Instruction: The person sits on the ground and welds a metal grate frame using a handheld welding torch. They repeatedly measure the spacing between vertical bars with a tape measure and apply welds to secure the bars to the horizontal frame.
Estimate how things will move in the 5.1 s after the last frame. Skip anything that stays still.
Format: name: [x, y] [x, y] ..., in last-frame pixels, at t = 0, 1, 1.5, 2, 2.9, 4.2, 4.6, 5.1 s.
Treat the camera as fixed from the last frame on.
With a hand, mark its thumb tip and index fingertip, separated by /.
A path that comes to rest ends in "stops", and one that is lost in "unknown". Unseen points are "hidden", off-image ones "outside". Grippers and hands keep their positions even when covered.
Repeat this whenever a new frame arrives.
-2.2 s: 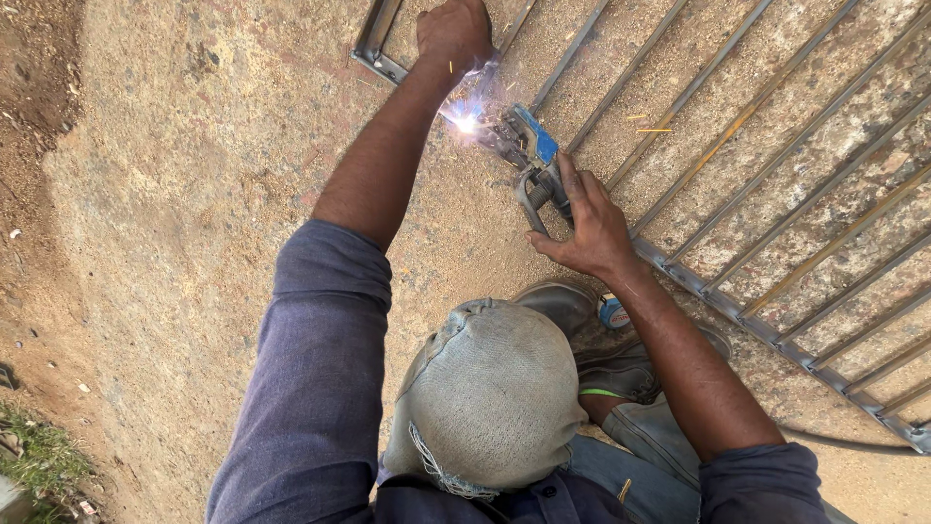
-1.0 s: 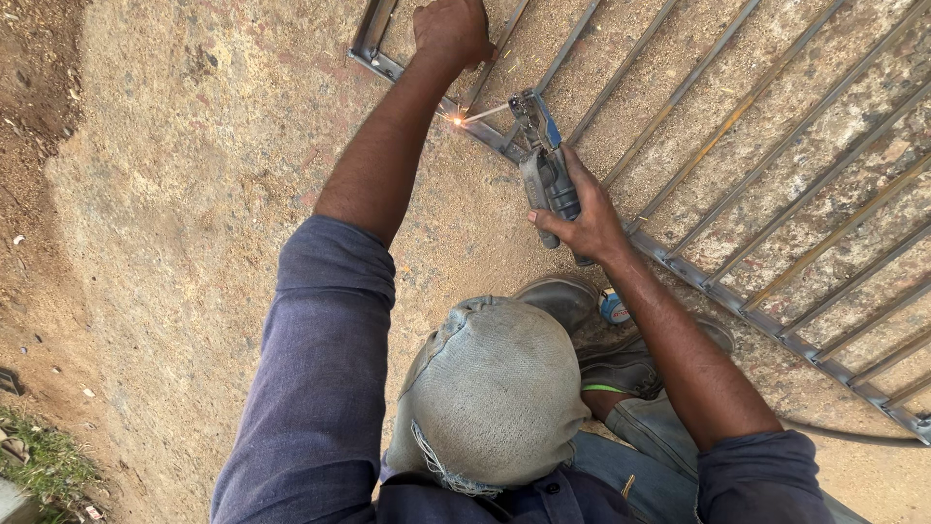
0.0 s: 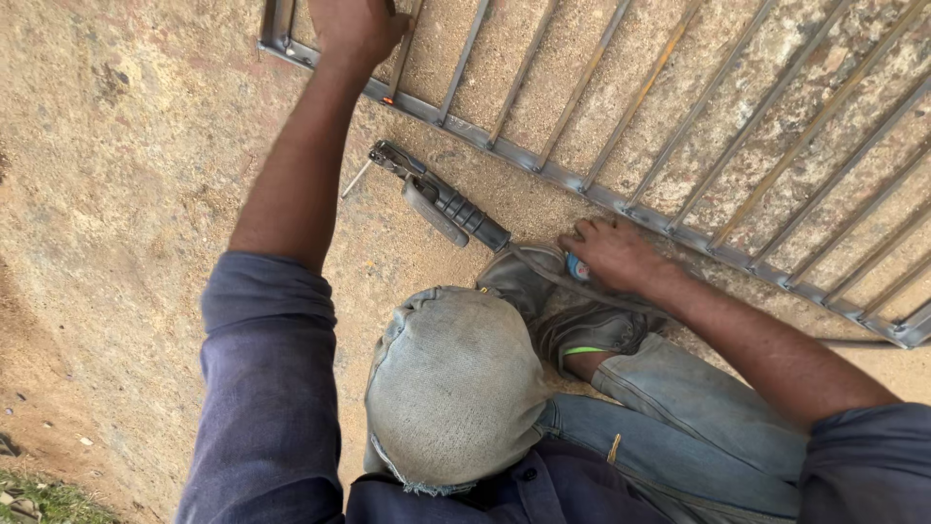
welding electrode holder with cable: [439, 196] [439, 196] [439, 196] [439, 196] [439, 196] [439, 196] [439, 196] [415, 177]
blue and white tape measure: [577, 266] [559, 174] [486, 139] [500, 66] [483, 44] [432, 112] [477, 193] [398, 185]
left hand: [402, 14]/[390, 7] [536, 154]/[553, 125] [396, 48]/[386, 36] [368, 31]/[357, 29] [355, 31]/[354, 45] [368, 41]/[353, 47] [365, 42]/[350, 47] [324, 8]/outside
right hand: [596, 271]/[563, 238] [603, 154]/[588, 94] [531, 144]/[520, 88] [554, 92]/[538, 57] [547, 61]/[537, 29] [532, 131]/[510, 106] [565, 198]/[524, 188] [432, 214]/[453, 167]

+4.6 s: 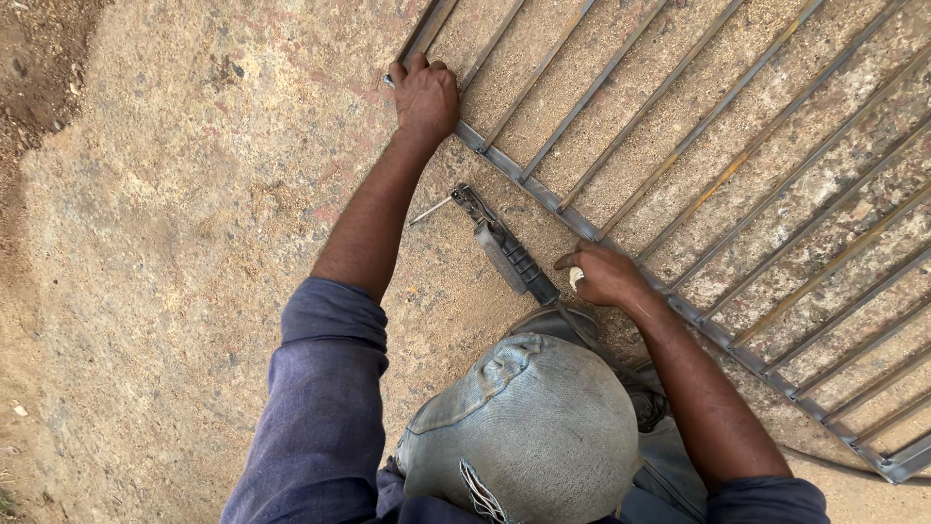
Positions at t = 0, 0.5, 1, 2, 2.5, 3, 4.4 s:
welding electrode holder with cable: [503, 245] [481, 234] [500, 243] [505, 168] stops
blue and white tape measure: [577, 277] [556, 261] stops
left hand: [456, 102]/[441, 102] [434, 65]/[484, 33] [431, 44]/[484, 38] [447, 48]/[494, 40] [439, 55]/[491, 39] [432, 61]/[489, 42] [433, 59]/[483, 42]
right hand: [596, 288]/[558, 268] [475, 268]/[502, 232] [496, 246]/[497, 240] [486, 202]/[520, 171] [481, 205]/[520, 166] [479, 204]/[519, 164] [479, 197]/[513, 174]

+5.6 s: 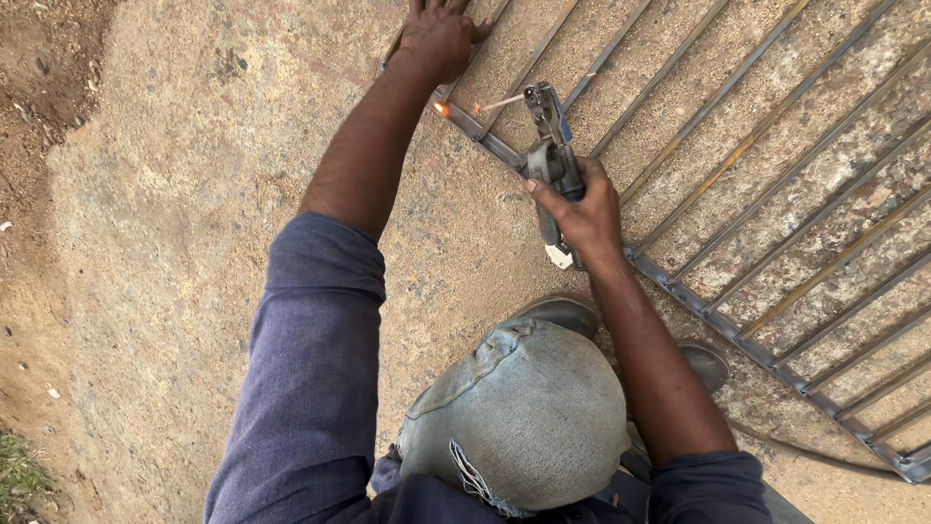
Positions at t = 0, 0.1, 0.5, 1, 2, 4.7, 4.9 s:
welding electrode holder with cable: [554, 160] [569, 165] [683, 187] [913, 331] outside hidden hidden
blue and white tape measure: [559, 255] [559, 255] [559, 255] [559, 255] [512, 329] outside hidden
left hand: [463, 36]/[489, 32] [476, 43]/[483, 34] [521, 88]/[481, 41] [559, 129]/[568, 60] [525, 361]/[524, 304] outside outside
right hand: [531, 190]/[564, 172] [546, 197]/[584, 174] [659, 221]/[693, 190] [925, 317]/[875, 322] outside unknown

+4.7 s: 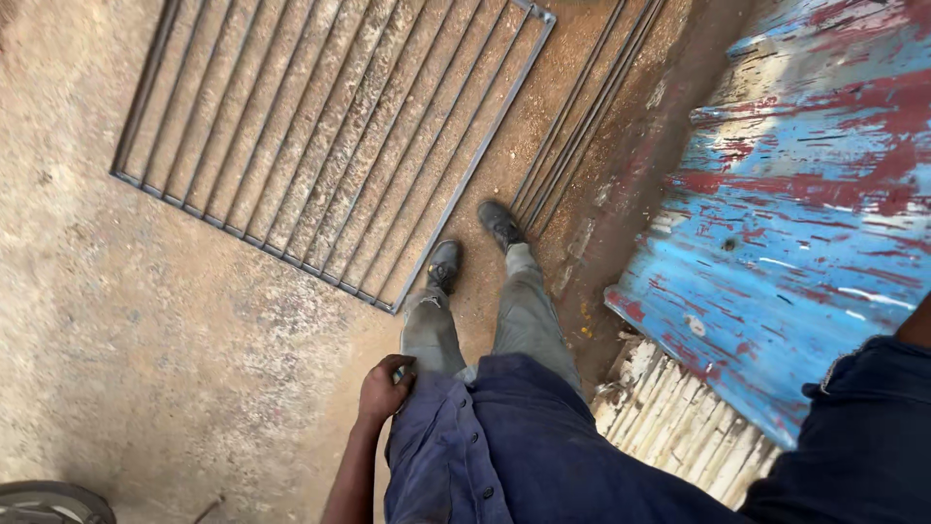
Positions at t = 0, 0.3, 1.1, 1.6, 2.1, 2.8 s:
welding electrode holder with cable: hidden outside [546, 177] [548, 180] [553, 178] [557, 187]
blue and white tape measure: [399, 376] hidden hidden hidden hidden [517, 200]
pair of thin steel rods: [570, 105] [570, 105] [570, 105] [570, 105] [570, 105] [574, 202]
left hand: [412, 378]/[412, 364] [412, 350]/[413, 350] [491, 209]/[491, 191] [524, 198]/[528, 185] [535, 196]/[535, 178] [536, 194]/[539, 181]

